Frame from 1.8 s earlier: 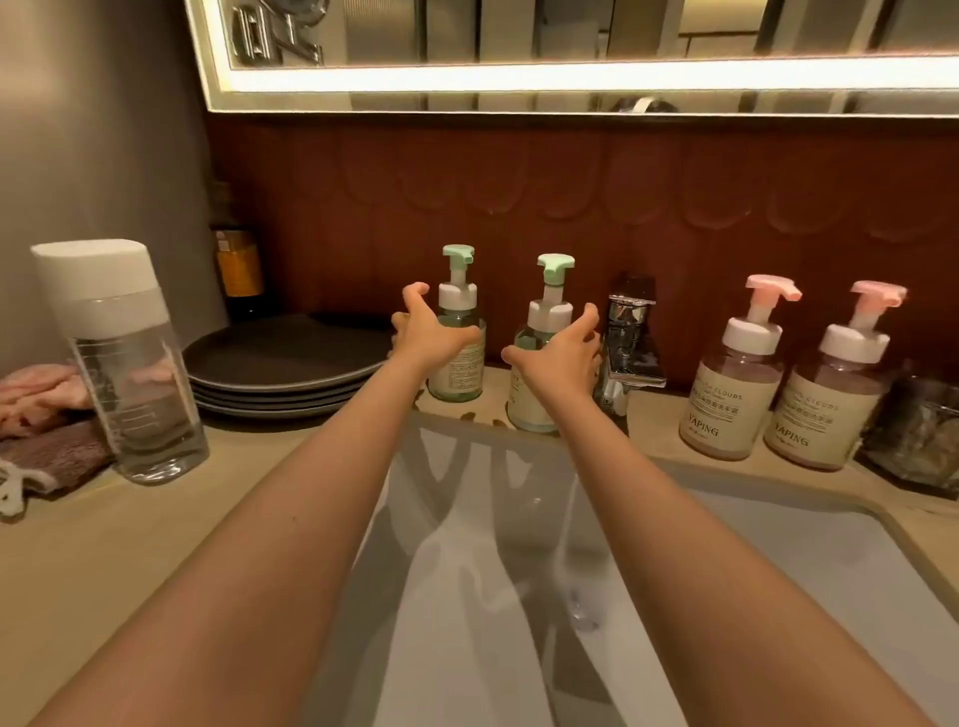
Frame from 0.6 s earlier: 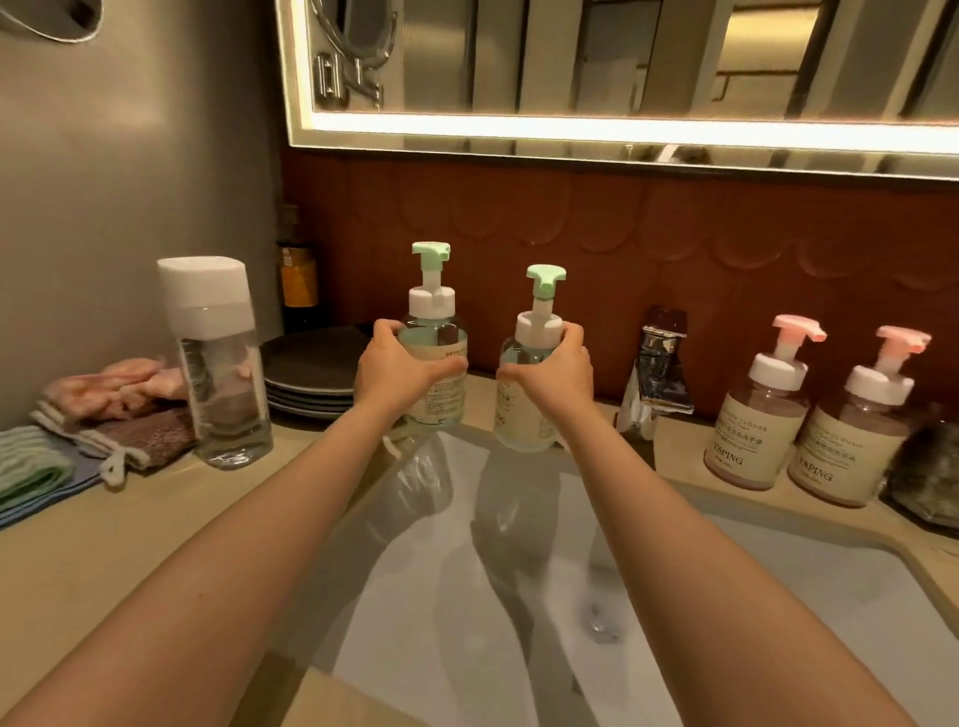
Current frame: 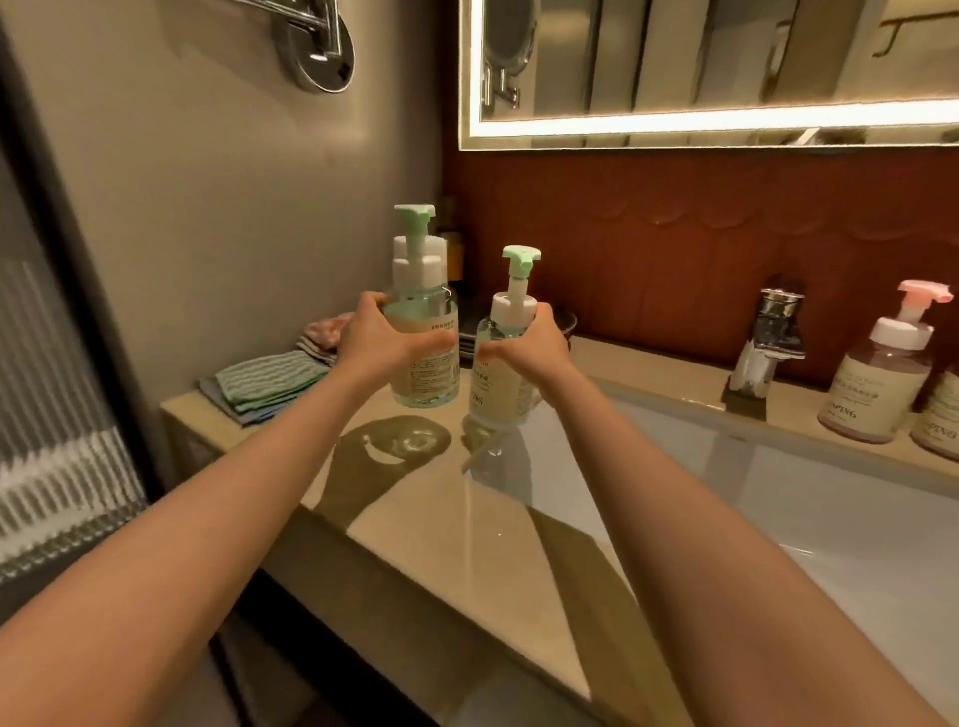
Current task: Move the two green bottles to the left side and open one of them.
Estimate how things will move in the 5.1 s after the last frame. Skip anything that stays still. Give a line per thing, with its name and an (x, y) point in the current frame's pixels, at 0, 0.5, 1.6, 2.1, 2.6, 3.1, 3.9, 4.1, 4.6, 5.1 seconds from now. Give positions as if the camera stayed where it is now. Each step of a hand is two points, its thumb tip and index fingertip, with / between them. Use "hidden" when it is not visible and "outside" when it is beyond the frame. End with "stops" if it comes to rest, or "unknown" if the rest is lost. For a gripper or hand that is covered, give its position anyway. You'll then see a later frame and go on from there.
green pump bottle: (423, 339) (307, 393) (297, 393) stops
green pump bottle: (502, 375) (409, 396) (393, 426) (394, 445) (399, 445) (399, 441) (396, 436) (395, 435) (390, 436) (381, 438)
green and white pump head: (517, 291) (418, 312) (387, 329) (395, 339) (397, 339) (387, 337) (379, 333) (384, 330) (484, 180) (433, 325)
left hand: (455, 331)/(393, 297) (337, 378)/(272, 348) (415, 402)/(354, 362) (435, 415)/(390, 376) (434, 401)/(381, 372) (430, 402)/(375, 373) (427, 395)/(369, 377) (431, 396)/(374, 370) (425, 398)/(367, 367) (421, 403)/(357, 370)
right hand: (475, 349)/(515, 310) (376, 373)/(421, 330) (342, 349)/(396, 367) (345, 379)/(375, 349) (361, 365)/(422, 327) (372, 362)/(439, 325) (316, 384)/(374, 340) (342, 377)/(393, 327) (453, 186)/(507, 168) (428, 357)/(450, 313)

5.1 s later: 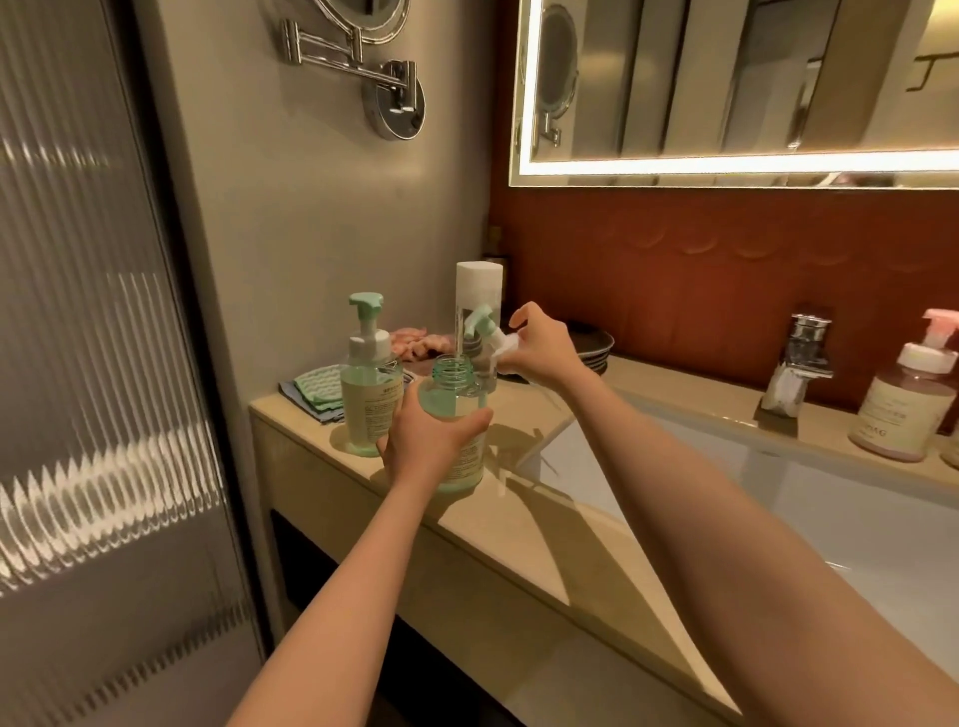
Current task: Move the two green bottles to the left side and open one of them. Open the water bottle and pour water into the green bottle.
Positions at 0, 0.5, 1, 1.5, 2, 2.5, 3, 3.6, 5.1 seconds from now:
green and white pump head: (496, 339) (494, 384) (492, 424) stops
clear water bottle: (474, 333) (474, 333) (474, 333) (474, 333) (474, 313) (498, 286) (592, 317) (630, 480) (587, 476)
white bottle cap: (479, 277) (479, 277) (479, 277) (479, 277) (479, 275) (508, 246) (581, 234) (588, 318) (558, 321)
left hand: (488, 405)/(430, 375) (492, 404)/(419, 367) (481, 289)/(441, 277) (459, 235)/(460, 263) (446, 259)/(459, 282) (489, 257)/(495, 252) (609, 297)/(580, 264) (617, 362)/(570, 326) (576, 386)/(543, 347)
right hand: (492, 366)/(510, 328) (473, 414)/(474, 383) (481, 397)/(480, 366) (490, 292)/(509, 265) (457, 292)/(492, 283) (482, 260)/(516, 255) (543, 252)/(592, 246) (541, 305)/(597, 294) (505, 335)/(525, 301)

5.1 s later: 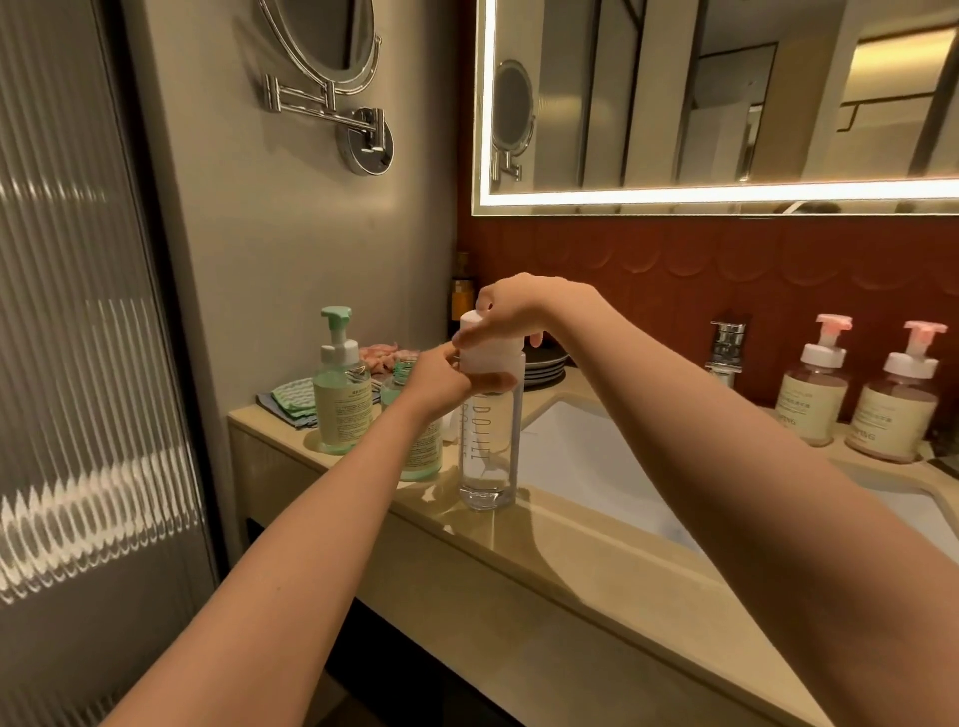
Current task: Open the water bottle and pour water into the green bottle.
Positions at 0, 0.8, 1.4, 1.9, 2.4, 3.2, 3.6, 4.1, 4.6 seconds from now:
green pump bottle: (415, 427) (415, 427) (415, 427) (415, 427) (415, 427) (415, 427) (415, 427) (425, 430) (468, 440)
clear water bottle: (490, 421) (488, 421) (484, 418) (481, 421) (482, 420) (480, 420) (478, 419) (494, 418) (558, 406)
white bottle cap: (491, 322) (491, 320) (517, 325) hidden hidden hidden hidden hidden hidden
left hand: (512, 379)/(488, 349) (508, 381)/(494, 349) (506, 382)/(484, 355) (497, 385)/(483, 352) (496, 389)/(483, 351) (501, 376)/(456, 308) (456, 364)/(373, 323) (461, 410)/(407, 373) (500, 425)/(457, 380)
right hand: (450, 335)/(471, 309) (452, 329)/(461, 315) (514, 295)/(519, 300) (497, 376)/(504, 366) (479, 404)/(497, 386) (471, 407)/(469, 348) (440, 390)/(467, 355) (452, 389)/(474, 368) (507, 399)/(534, 358)

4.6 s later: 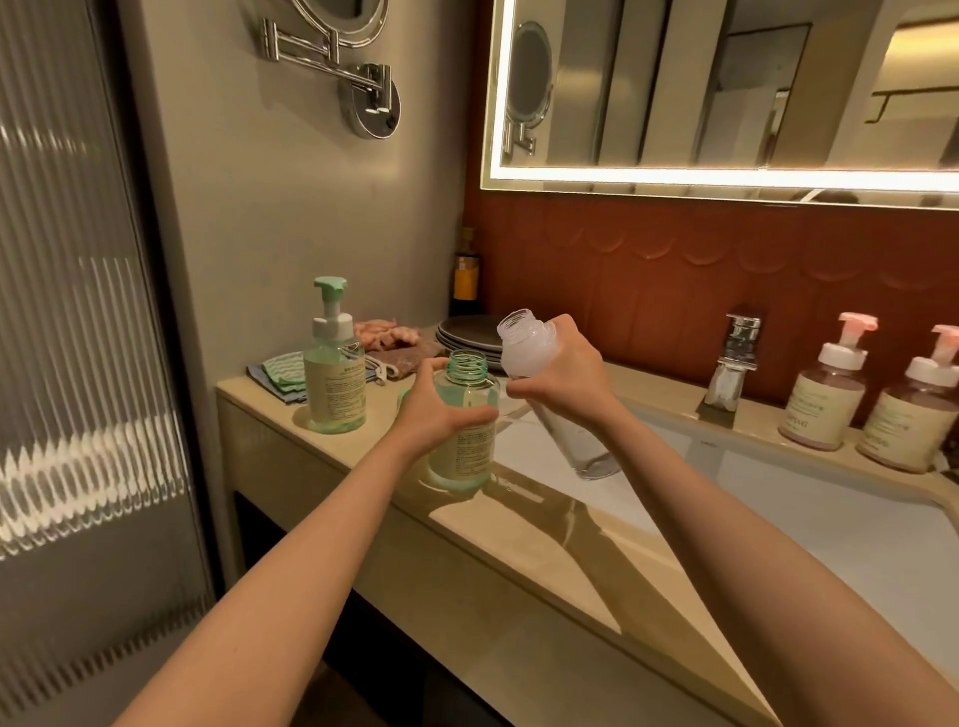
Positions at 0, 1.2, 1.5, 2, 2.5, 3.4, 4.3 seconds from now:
clear water bottle: (560, 396) (568, 376) (572, 372) (574, 362) stops
right hand: (507, 385)/(538, 343) (501, 396)/(521, 334) (504, 394)/(520, 321) (506, 388)/(515, 309) stops

